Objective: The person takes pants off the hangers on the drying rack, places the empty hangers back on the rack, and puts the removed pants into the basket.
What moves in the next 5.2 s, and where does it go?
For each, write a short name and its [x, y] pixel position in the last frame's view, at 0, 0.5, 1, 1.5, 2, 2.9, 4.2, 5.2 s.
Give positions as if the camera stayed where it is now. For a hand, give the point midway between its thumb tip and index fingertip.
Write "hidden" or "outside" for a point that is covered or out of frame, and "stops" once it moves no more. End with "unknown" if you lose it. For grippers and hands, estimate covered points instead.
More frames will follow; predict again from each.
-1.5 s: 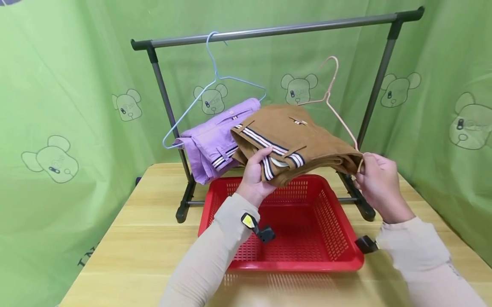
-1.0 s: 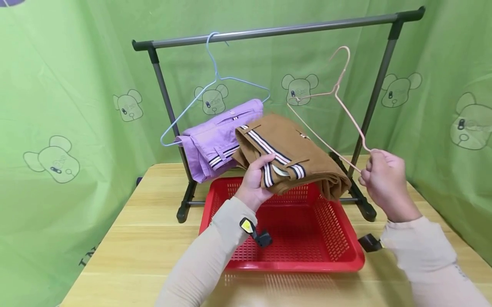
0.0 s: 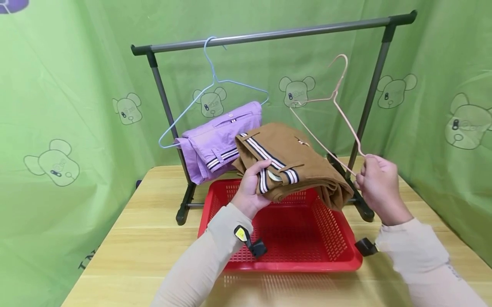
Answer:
brown pants: [291, 163] [289, 166] [288, 169] [287, 173] [286, 178] [286, 187] [290, 202] [285, 209]
left hand: [286, 161] [284, 162] [284, 166] [281, 169] [282, 174] [280, 181] [282, 193] [276, 197]
right hand: [375, 161] [375, 159] [378, 158] [376, 157] [377, 155] stops

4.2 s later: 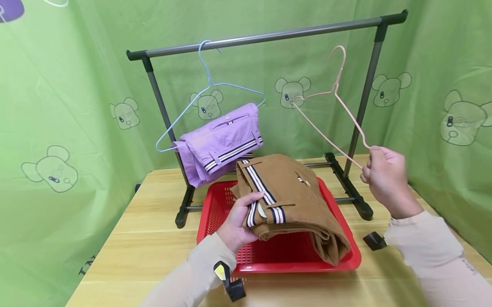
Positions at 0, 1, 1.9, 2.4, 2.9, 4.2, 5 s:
brown pants: [288, 202] [283, 209] [277, 212] [270, 214] [269, 215] [269, 218] [270, 219]
left hand: [280, 193] [274, 197] [270, 204] [269, 216] [260, 221] [257, 206] [261, 221]

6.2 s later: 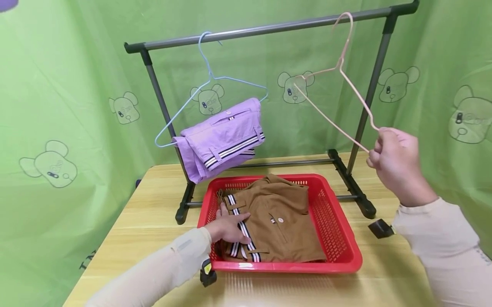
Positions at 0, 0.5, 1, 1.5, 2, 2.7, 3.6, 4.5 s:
pink hanger: [338, 90] [337, 85] [333, 76] [330, 81] [330, 85] stops
right hand: [384, 131] [386, 128] [380, 118] [377, 120] [375, 124] [369, 125] [380, 132] [389, 151]

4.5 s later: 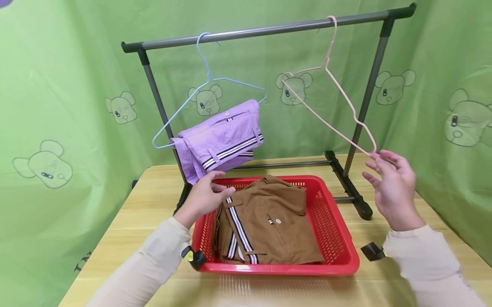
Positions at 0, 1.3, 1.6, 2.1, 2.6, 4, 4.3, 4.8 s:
purple pants: [218, 141] [218, 141] [218, 141] [218, 141] [219, 141] [215, 147] [215, 151] [218, 151]
left hand: [242, 182] [183, 127] [177, 127] [176, 124] [180, 121] [196, 122] stops
right hand: [387, 153] [335, 198] stops

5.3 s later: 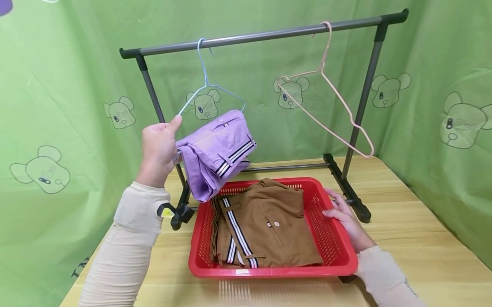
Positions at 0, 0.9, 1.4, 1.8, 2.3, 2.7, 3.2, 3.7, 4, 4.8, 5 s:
left hand: [191, 125] [189, 124] [189, 125] [188, 124] [189, 123] [190, 123] [190, 123] [188, 126] [186, 130] [190, 136] [192, 137]

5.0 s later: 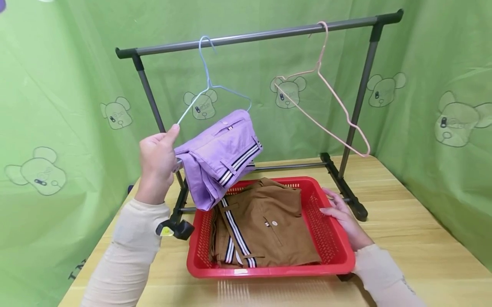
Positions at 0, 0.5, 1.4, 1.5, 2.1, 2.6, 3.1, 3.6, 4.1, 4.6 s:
left hand: [189, 136] [191, 140] [189, 139] [189, 140] [191, 140] [190, 140] [193, 141] [193, 141] [196, 144] [199, 143]
right hand: [332, 197] [331, 198] [347, 184] [349, 182] [351, 170] [332, 163] [314, 162] [295, 165] [276, 170] [270, 173]

